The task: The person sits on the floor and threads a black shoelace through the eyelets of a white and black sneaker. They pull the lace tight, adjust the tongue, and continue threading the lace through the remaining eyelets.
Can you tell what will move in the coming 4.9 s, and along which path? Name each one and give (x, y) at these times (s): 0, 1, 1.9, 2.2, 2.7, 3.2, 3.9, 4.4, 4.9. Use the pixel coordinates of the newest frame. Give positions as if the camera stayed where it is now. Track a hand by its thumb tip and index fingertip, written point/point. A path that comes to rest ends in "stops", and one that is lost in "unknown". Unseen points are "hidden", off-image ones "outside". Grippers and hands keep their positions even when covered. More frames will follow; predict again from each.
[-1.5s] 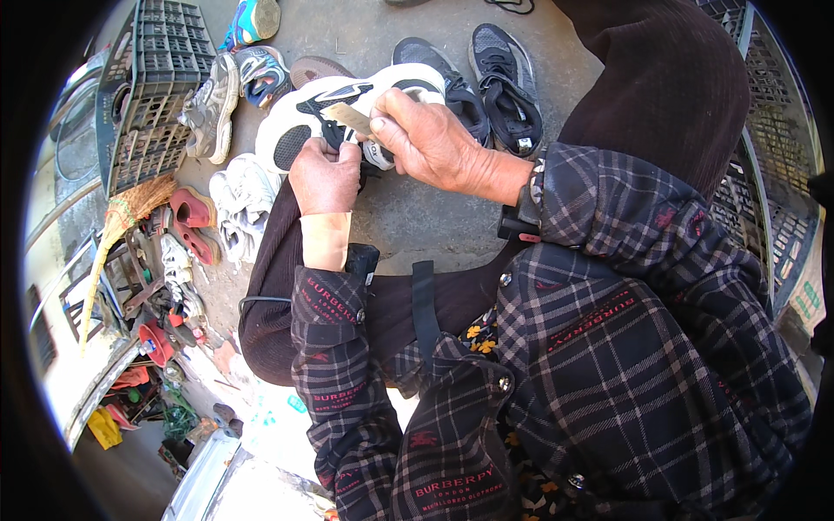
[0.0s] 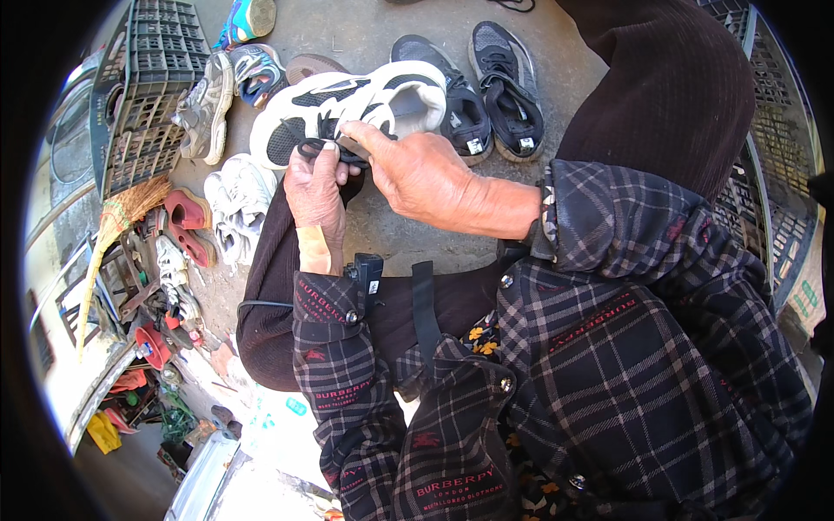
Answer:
right hand: (379, 165)/(353, 128) (385, 170)/(354, 130) (391, 175)/(376, 158) (390, 173)/(376, 155) (390, 181)/(373, 156) (388, 178)/(362, 149) (384, 178)/(360, 146) (382, 178)/(361, 145) (381, 179)/(367, 152)

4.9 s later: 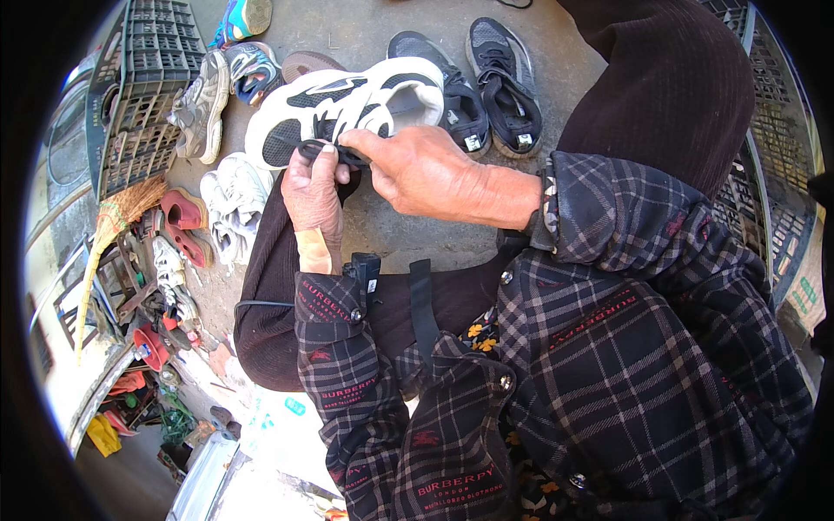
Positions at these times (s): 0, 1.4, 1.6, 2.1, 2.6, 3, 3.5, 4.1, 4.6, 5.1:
small shoe brush: (356, 152) (357, 154) (357, 156) (354, 158) (352, 156) (352, 160) (349, 160) (353, 159) (355, 159) (397, 139)
left hand: (330, 147)/(334, 147) (327, 148)/(331, 150) (322, 151)/(327, 152) (316, 157)/(320, 151) (320, 160)/(325, 151) (318, 161)/(321, 151) (316, 167)/(317, 153) (319, 163)/(321, 152) (314, 160)/(321, 154) (343, 150)/(343, 156)
right hand: (378, 175)/(363, 148) (382, 169)/(358, 148) (384, 170)/(357, 149) (378, 174)/(352, 149) (375, 179)/(358, 154) (378, 180)/(361, 157) (374, 181)/(353, 152) (373, 182)/(357, 155) (375, 172)/(350, 151) (376, 119)/(355, 130)

